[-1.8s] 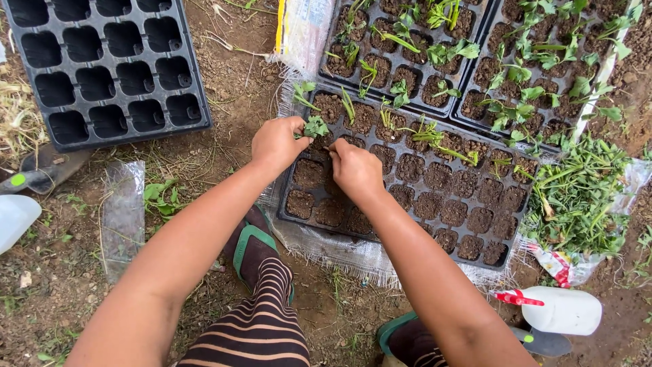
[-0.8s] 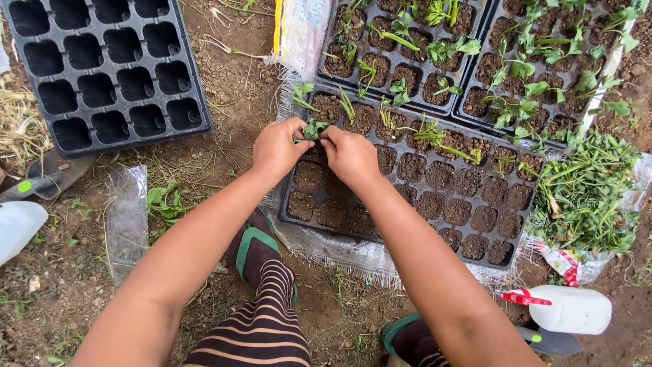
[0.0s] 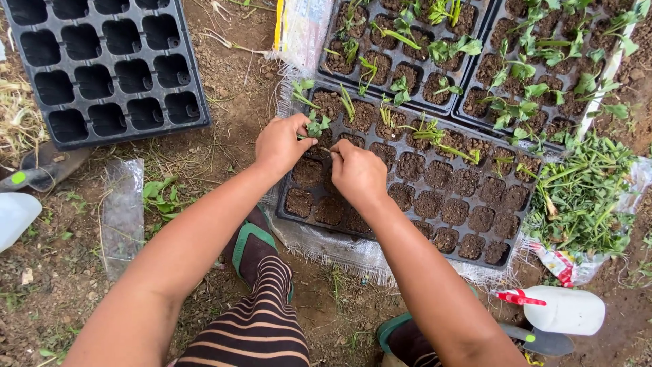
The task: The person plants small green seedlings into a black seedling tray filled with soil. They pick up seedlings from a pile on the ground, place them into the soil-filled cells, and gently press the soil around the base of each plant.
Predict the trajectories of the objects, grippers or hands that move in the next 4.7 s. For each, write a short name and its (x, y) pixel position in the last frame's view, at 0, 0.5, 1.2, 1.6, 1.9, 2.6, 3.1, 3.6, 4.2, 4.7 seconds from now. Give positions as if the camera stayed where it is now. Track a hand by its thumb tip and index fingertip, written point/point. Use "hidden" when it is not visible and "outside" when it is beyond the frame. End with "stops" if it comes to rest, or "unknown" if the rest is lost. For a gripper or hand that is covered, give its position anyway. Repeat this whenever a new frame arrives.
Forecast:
thin wooden stick: (325, 150) (356, 136) (519, 192) (584, 214) (631, 230) outside (613, 310) (471, 229) (372, 146) (369, 153)
long-stemmed green seedling: hidden hidden hidden hidden hidden outside (503, 271) (383, 191) (354, 126) (356, 138)
leafy green seedling: hidden hidden hidden hidden hidden hidden (435, 250) (406, 239) stops
left hand: (313, 143)/(309, 132) (300, 110)/(290, 116) (273, 146)/(270, 140) (250, 144)/(253, 138) (204, 137)/(207, 136) (319, 165)/(323, 163) (479, 297)/(509, 260) (384, 204)/(385, 198) (357, 138)/(357, 134) (351, 143)/(353, 136)
right hand: (336, 156)/(334, 155) (368, 148)/(364, 143) outside (627, 249)/(627, 251) (624, 235)/(621, 224) outside (540, 283)/(531, 273) (474, 244)/(464, 233) (392, 161)/(385, 152) (385, 165)/(382, 164)

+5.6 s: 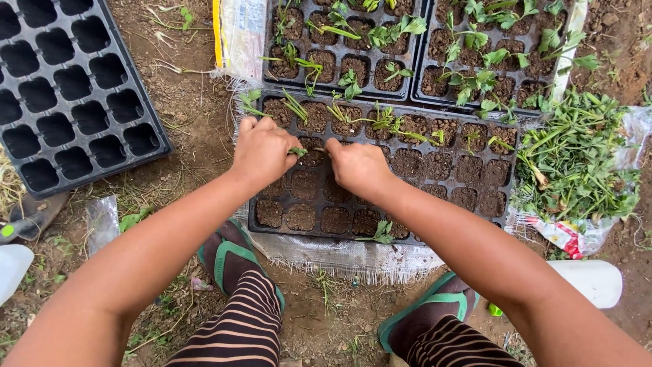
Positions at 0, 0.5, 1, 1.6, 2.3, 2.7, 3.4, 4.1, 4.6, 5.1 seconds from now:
thin wooden stick: (320, 150) (317, 155) (314, 149) (318, 152) (314, 156) (318, 151) (318, 156) (340, 156) (342, 151) (356, 151)
left hand: (292, 155)/(293, 149) (295, 154)/(293, 149) (296, 156)/(290, 156) (294, 155)/(293, 151) (300, 149)/(293, 148) (298, 152)/(292, 149) (302, 154)/(298, 151) (293, 162)/(297, 138) (303, 151)/(300, 146) (297, 126)/(296, 125)
right hand: (334, 155)/(335, 157) (334, 162)/(334, 163) (330, 153)/(330, 155) (334, 153)/(334, 158) (333, 159)/(331, 163) (337, 157)/(335, 159) (336, 160)/(336, 163) (356, 160)/(355, 162) (358, 155)/(355, 152) (371, 159)/(371, 153)

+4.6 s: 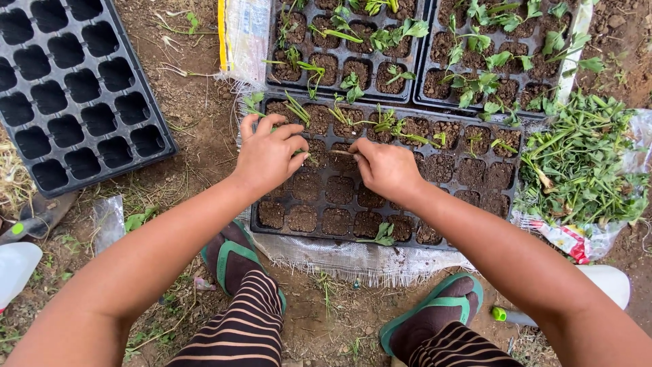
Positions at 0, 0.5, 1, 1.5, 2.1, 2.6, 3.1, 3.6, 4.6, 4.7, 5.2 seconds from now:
thin wooden stick: (341, 153) (356, 154) (347, 157) (355, 157) (354, 159) (351, 156) (360, 161) (351, 158) (443, 210) (464, 230) (456, 226)
long-stemmed green seedling: (308, 156) (296, 139) stops
tiny green seedling: hidden (292, 126) (321, 152) (333, 157) (338, 153) (338, 153) (340, 156) (341, 156) hidden hidden (341, 154)
left hand: (303, 153)/(301, 148) (296, 129)/(295, 127) (326, 155)/(333, 150) (331, 156)/(335, 152) (333, 158)/(335, 149) (332, 157)/(334, 149) (333, 158)/(337, 151) (334, 161)/(339, 152) (358, 199)/(369, 184) (372, 222)/(382, 213) (382, 248)/(385, 236)
right hand: (357, 157)/(354, 154) (371, 162)/(370, 156) (359, 161)/(361, 166) (368, 164)/(372, 164) (366, 164)/(367, 166) (363, 163)/(366, 165) (372, 165)/(374, 168) (366, 163)/(368, 166) (461, 218)/(458, 210) (481, 238)/(476, 229) (478, 237)/(468, 230)

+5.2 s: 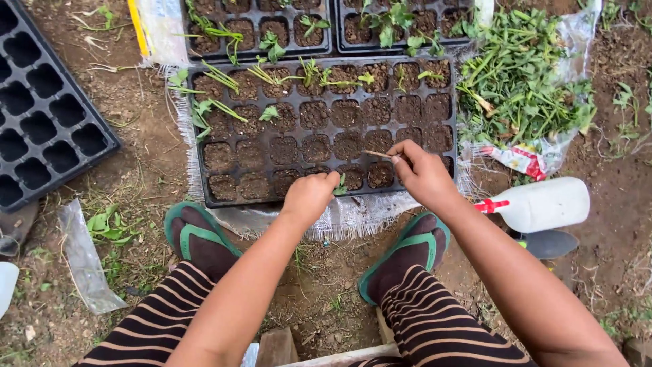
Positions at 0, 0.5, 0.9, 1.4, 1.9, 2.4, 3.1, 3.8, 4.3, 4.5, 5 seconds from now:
thin wooden stick: (378, 154) (321, 114) (317, 109) (315, 109) (316, 104) (314, 111) (320, 108) (317, 108) (316, 104) (314, 100) (317, 98)
leafy green seedling: (340, 186) (271, 109) (291, 105) (295, 115) (295, 113) (297, 110) (299, 120) stops
left hand: (329, 198)/(329, 185) (277, 119)/(269, 102) (291, 103)/(290, 88) (286, 107)/(291, 100) (290, 110)/(290, 98) (291, 102)/(291, 93) (291, 112)/(296, 106) (287, 113)/(294, 108) (292, 121)/(297, 112) (292, 117)/(296, 109) (291, 117)/(293, 107)
right hand: (398, 158)/(390, 155) (335, 119)/(339, 119) (330, 112)/(333, 115) (327, 108)/(328, 114) (328, 110)/(333, 111) (328, 113)/(331, 116) (330, 109)/(332, 113) (330, 109)/(330, 113) (331, 107)/(331, 110) (329, 105)/(330, 106) (331, 100)/(332, 107)

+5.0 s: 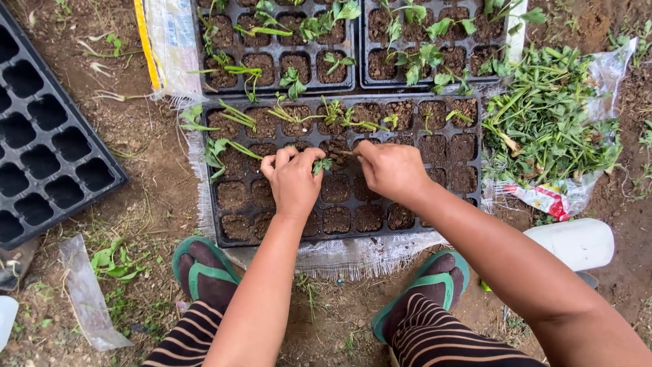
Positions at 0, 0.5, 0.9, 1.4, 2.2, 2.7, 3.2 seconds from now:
leafy green seedling: (322, 165) (323, 165) (324, 165) (326, 160) (327, 158) (331, 159) (336, 156)
left hand: (316, 165)/(319, 157) (316, 164)/(321, 156) (319, 163)/(321, 154) (323, 162)/(322, 152) (326, 161)/(327, 149) stops
right hand: (363, 156)/(363, 162) (359, 161)/(361, 167) (357, 162)/(358, 167) (357, 159)/(353, 164) (368, 153)/(370, 151) (363, 160)/(365, 155) (365, 161)/(366, 166)

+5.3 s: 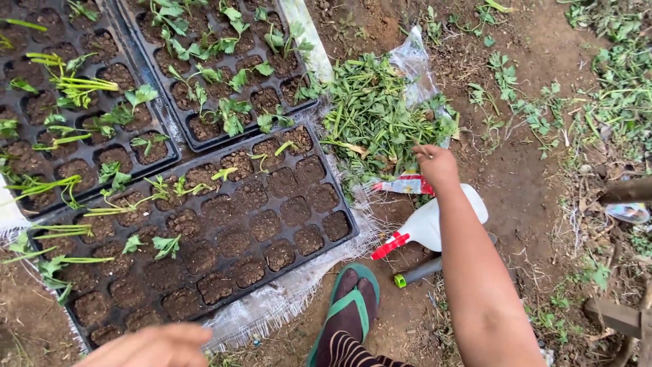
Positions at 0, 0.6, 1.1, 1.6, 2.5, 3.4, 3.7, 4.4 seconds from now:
thin wooden stick: hidden hidden outside (214, 257) (166, 255) (169, 251) (177, 250) (214, 221)
small dark green seedling: hidden (330, 257) outside (115, 324) (116, 263) (142, 235) (139, 233) (145, 236)
right hand: (421, 157)/(412, 150) (334, 266)/(321, 257) outside (236, 257)/(234, 247) (183, 256)/(185, 251) (185, 252)/(187, 248) (191, 252)/(194, 245) (229, 224)/(227, 220)

